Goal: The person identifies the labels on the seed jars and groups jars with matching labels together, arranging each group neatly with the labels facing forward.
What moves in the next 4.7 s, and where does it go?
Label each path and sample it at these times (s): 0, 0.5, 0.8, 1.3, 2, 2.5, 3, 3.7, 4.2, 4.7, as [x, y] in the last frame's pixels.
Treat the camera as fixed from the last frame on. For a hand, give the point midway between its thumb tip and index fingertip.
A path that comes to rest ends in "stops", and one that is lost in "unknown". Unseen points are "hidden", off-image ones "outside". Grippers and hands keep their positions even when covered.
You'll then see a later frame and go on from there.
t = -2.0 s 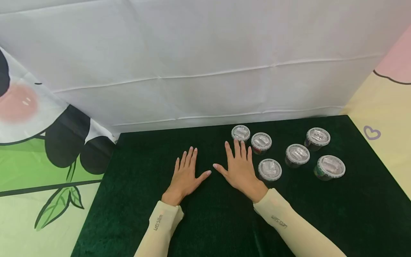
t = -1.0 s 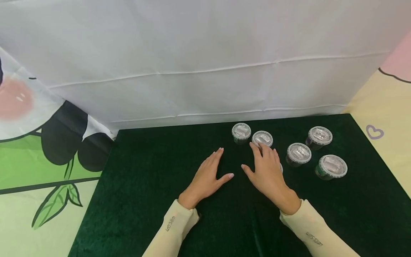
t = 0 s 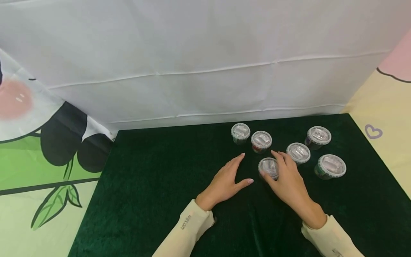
seed jar with red label: [268, 169] [268, 169] [268, 169] [268, 169] [270, 170] [266, 169] [256, 168] [245, 167] [240, 167] [234, 163]
right hand: [261, 162] [267, 167] [267, 168] [268, 169] [268, 170] [263, 169] [254, 166] [245, 163] [241, 161] [237, 159]

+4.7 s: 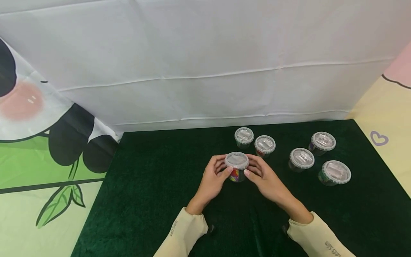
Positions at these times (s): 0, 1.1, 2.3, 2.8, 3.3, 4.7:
seed jar with red label: [237, 166] [231, 164] [227, 163] [227, 165] stops
left hand: [224, 160] [218, 158] [216, 157] [213, 156] stops
right hand: [240, 162] [233, 157] [228, 156] [229, 155] [227, 155] [225, 155]

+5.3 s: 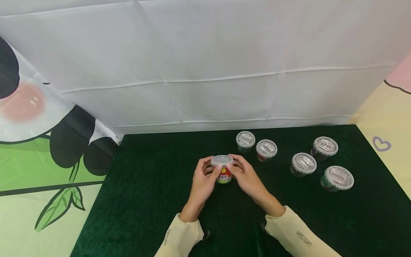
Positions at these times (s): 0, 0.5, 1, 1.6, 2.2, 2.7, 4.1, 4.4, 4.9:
seed jar with red label: [222, 168] [212, 168] [198, 162] [188, 158] [179, 154] [178, 155] [180, 157] stops
left hand: [211, 160] [200, 158] [186, 154] [175, 152] [168, 151] [169, 153] [172, 145] [180, 146] [197, 147]
right hand: [223, 159] [213, 157] [198, 152] [187, 150] [179, 149] [178, 151] unknown

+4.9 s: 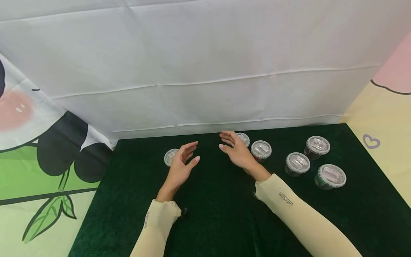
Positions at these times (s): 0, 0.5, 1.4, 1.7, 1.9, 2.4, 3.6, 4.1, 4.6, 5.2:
seed jar with teal label: [243, 140] [243, 140] [243, 140] [243, 140] [243, 140] [240, 142] [232, 145] [228, 153] [225, 158] [223, 160]
left hand: [192, 149] [204, 149] [219, 148] [221, 147] [224, 147] [228, 144] [217, 144] [215, 147] [214, 151] [213, 154]
right hand: [215, 138] [227, 134] [239, 132] [241, 135] [240, 137] [238, 142] [229, 141] [225, 148] [224, 151] [223, 153]

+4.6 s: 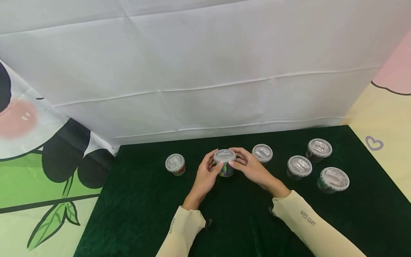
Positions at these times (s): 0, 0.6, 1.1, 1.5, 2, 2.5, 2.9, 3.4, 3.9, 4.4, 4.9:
seed jar with teal label: [225, 162] [223, 164] [225, 167] [224, 169] [221, 168] [224, 169] [223, 171] [222, 169] [223, 171] [222, 169] [220, 162]
left hand: [215, 155] [213, 158] [211, 159] [212, 160] [209, 160] [208, 161] [209, 161] [210, 161] [209, 162] [211, 161] [210, 157]

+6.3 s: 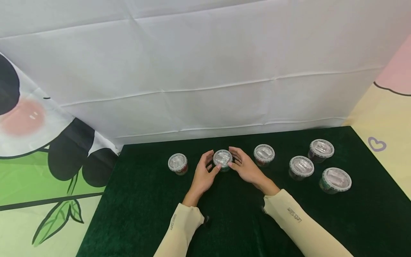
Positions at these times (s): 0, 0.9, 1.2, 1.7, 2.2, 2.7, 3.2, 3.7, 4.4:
seed jar with red label: [264, 155] [264, 155] [264, 155] [264, 155] [264, 155] [263, 154] [261, 155] [256, 165] [247, 168]
left hand: [211, 157] [238, 159] [243, 159] [247, 157] [250, 156] [252, 155] [247, 153] [243, 157] [236, 160]
right hand: [224, 155] [249, 149] [256, 147] [263, 147] [263, 151] [260, 152] [257, 149] [253, 156] [245, 160]

